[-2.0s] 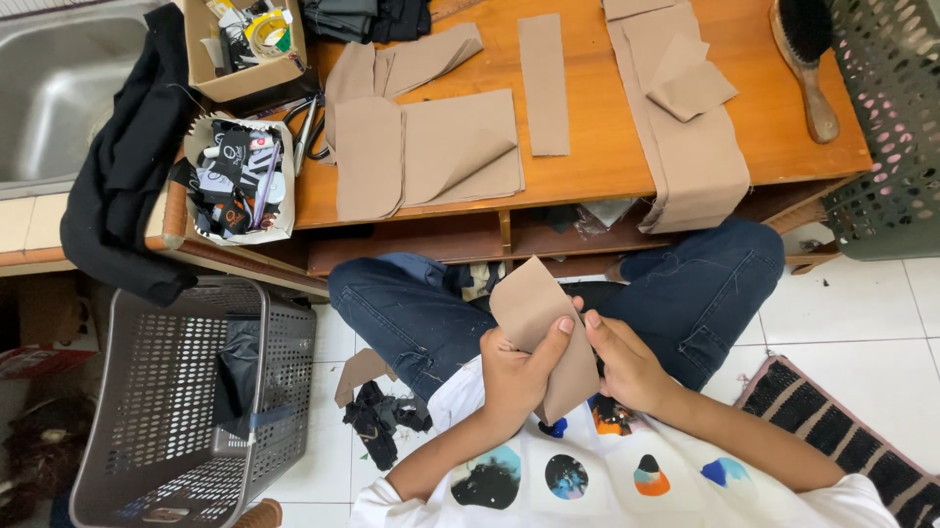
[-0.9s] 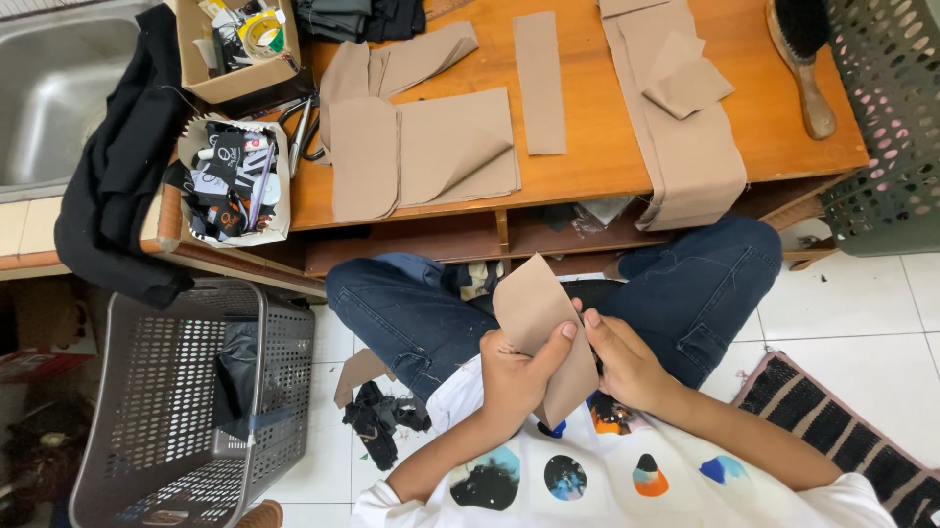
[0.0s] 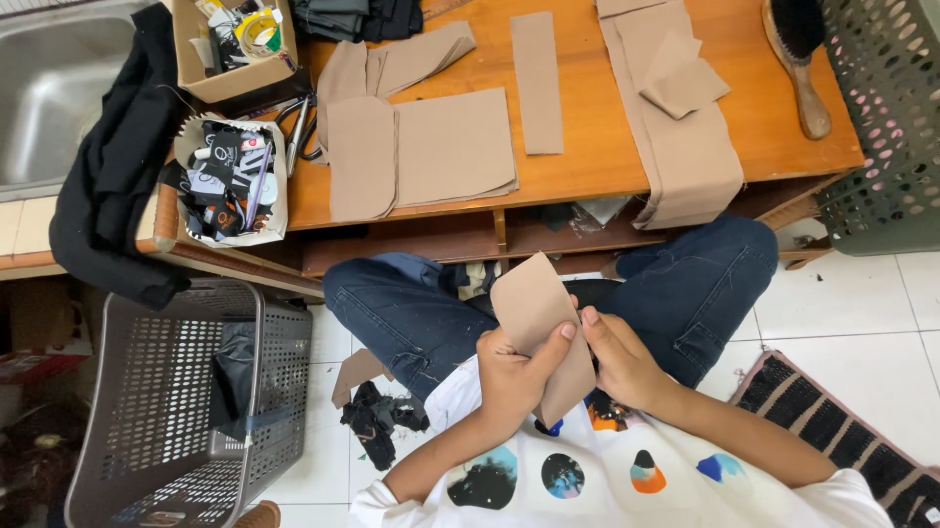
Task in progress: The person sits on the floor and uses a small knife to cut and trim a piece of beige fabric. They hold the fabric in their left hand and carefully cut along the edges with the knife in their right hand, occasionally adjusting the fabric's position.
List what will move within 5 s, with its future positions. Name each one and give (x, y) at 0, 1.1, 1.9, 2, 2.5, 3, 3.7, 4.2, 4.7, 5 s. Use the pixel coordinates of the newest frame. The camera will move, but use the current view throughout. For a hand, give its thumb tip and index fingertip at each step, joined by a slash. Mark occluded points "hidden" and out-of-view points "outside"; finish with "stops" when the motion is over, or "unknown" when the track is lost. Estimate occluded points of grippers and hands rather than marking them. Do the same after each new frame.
left hand: (576, 318)/(572, 322) (568, 330)/(563, 328) (572, 325)/(565, 318) (572, 322)/(566, 318) (573, 329)/(564, 327) (576, 330)/(567, 331) (577, 327)/(569, 326) (582, 337)/(571, 332) stops

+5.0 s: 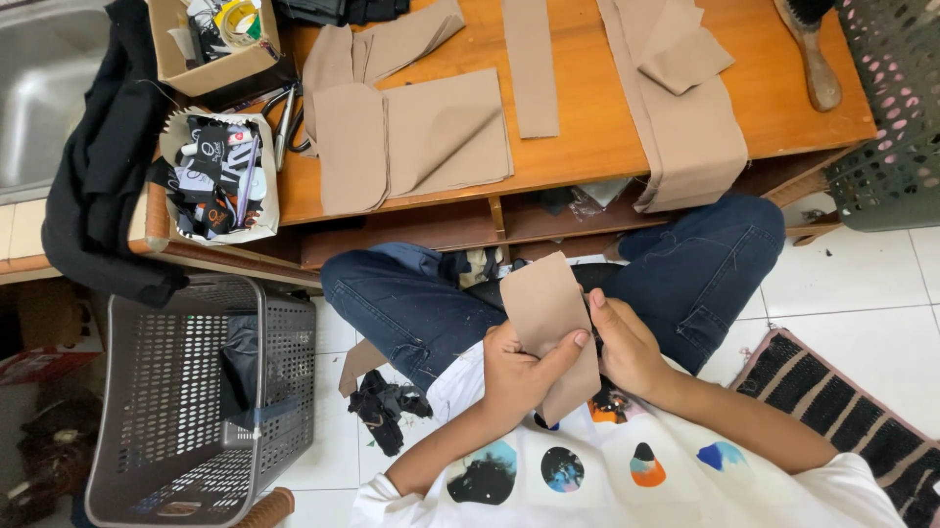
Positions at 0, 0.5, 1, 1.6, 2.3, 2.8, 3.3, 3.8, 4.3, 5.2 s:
beige fabric piece with rounded corners: (551, 333) (552, 334) (554, 353) stops
left hand: (579, 332)/(568, 328) (586, 326)/(573, 325) (554, 326)/(546, 352) (554, 311)/(552, 324) (560, 314)/(549, 316) (554, 308)/(543, 316) (555, 304)/(544, 313) (554, 307)/(544, 315) (556, 305)/(546, 316) (563, 314)/(552, 315)
right hand: (594, 288)/(580, 347) (592, 287)/(575, 353) (591, 294)/(584, 366) (589, 299)/(590, 368) (582, 298)/(573, 353) (582, 301)/(557, 319) (592, 310)/(570, 314) (583, 312)/(558, 327) (580, 303)/(561, 340) (594, 309)/(576, 323)

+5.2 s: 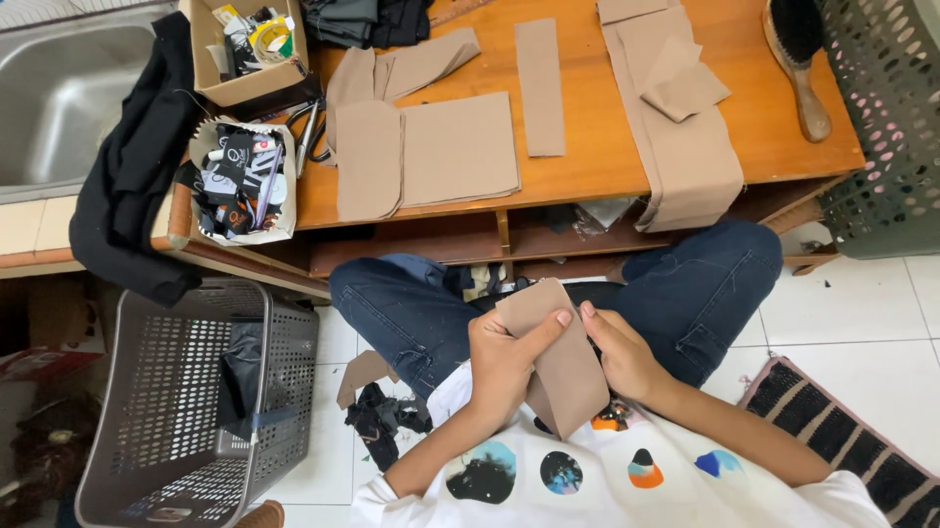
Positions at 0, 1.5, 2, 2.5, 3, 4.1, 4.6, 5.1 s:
right hand: (599, 316)/(581, 329) (596, 313)/(586, 350) (592, 303)/(592, 360) (611, 319)/(584, 328) (606, 315)/(587, 342) (598, 310)/(586, 349) stops

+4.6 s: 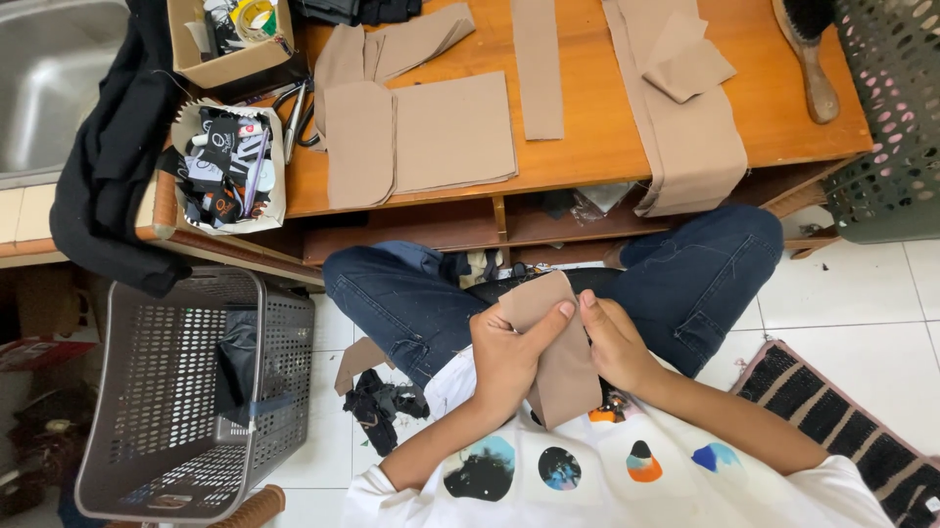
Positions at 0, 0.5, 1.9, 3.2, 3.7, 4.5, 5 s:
left hand: (572, 298)/(560, 298) (556, 295)/(551, 306) (557, 284)/(556, 297) (559, 282)/(557, 300) (566, 283)/(561, 298) (566, 287)/(563, 304) (571, 297)/(567, 311)
right hand: (597, 294)/(580, 343) (589, 293)/(587, 343) (582, 290)/(583, 342) (587, 283)/(589, 338) (590, 282)/(591, 334) stops

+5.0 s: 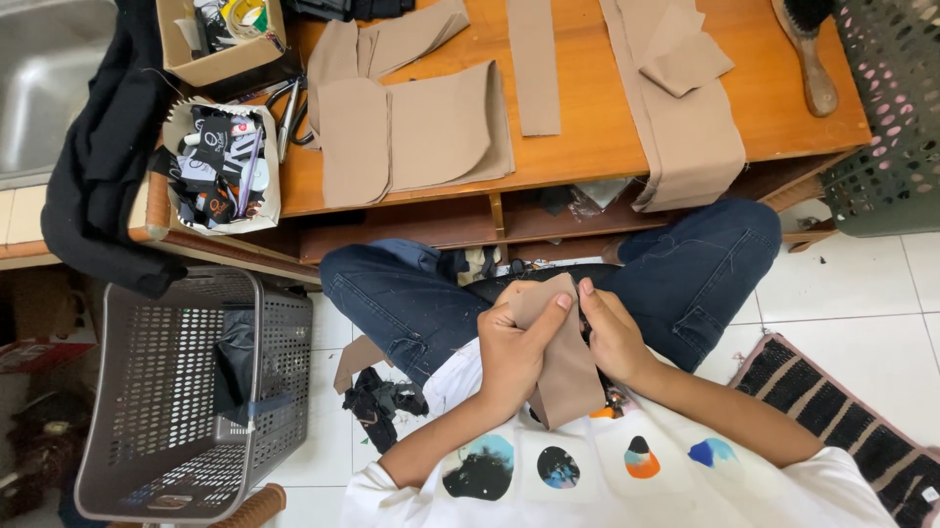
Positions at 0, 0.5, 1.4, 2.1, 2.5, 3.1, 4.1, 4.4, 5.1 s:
small black knife: (585, 326) (583, 324) (585, 323) (583, 323) (584, 322) (584, 322) (583, 320) (582, 319) (587, 298)
left hand: (568, 294)/(564, 308) (567, 293)/(564, 309) (573, 298)/(567, 314) (570, 300)/(564, 311) (570, 300)/(565, 311) (573, 300)/(565, 313) (573, 298)/(565, 312) (569, 299)/(562, 311) (542, 289)/(543, 301)
right hand: (593, 275)/(593, 325) (592, 279)/(589, 332) (588, 277)/(588, 332) (590, 275)/(588, 325) (592, 273)/(591, 328) (586, 276)/(586, 330) (586, 276)/(583, 333) (582, 276)/(582, 332) (584, 285)/(568, 306)

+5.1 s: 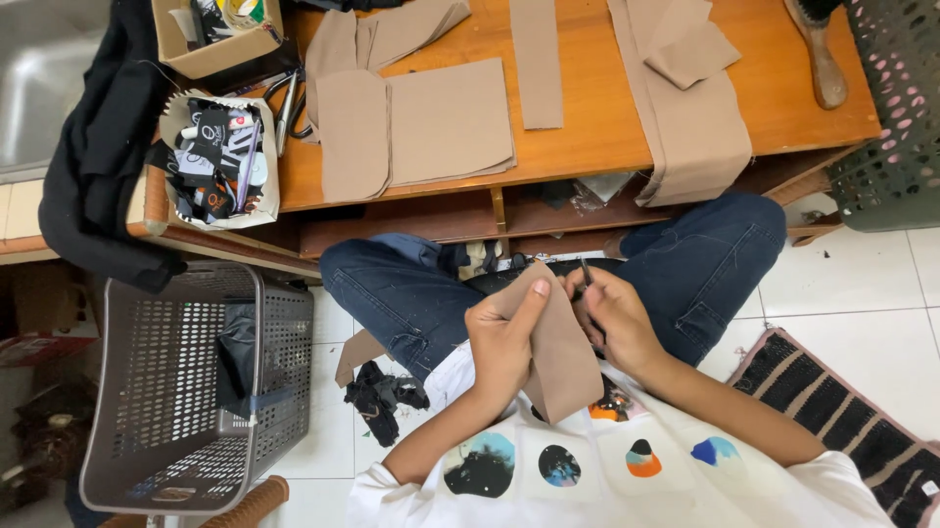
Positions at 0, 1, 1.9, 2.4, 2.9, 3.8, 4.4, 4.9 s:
beige fabric piece with rounded corners: (552, 337) (553, 307) (499, 262) (482, 270) (494, 267) (512, 276) (516, 293) (516, 299)
small black knife: (589, 295) (612, 293) (600, 233) (586, 231) (573, 255) (593, 284) (563, 308) (562, 312)
left hand: (543, 286)/(544, 298) (547, 279)/(561, 241) (530, 279)/(554, 264) (499, 284)/(523, 266) (527, 294)/(526, 271) (536, 276)/(540, 281) (527, 276)/(539, 264) (531, 277)/(541, 264)
right hand: (585, 282)/(569, 302) (576, 297)/(582, 289) (559, 237)/(561, 235) (544, 235)/(544, 232) (528, 260)/(533, 267) (597, 263)/(567, 275) (565, 288)/(547, 324) (562, 281)/(548, 323)

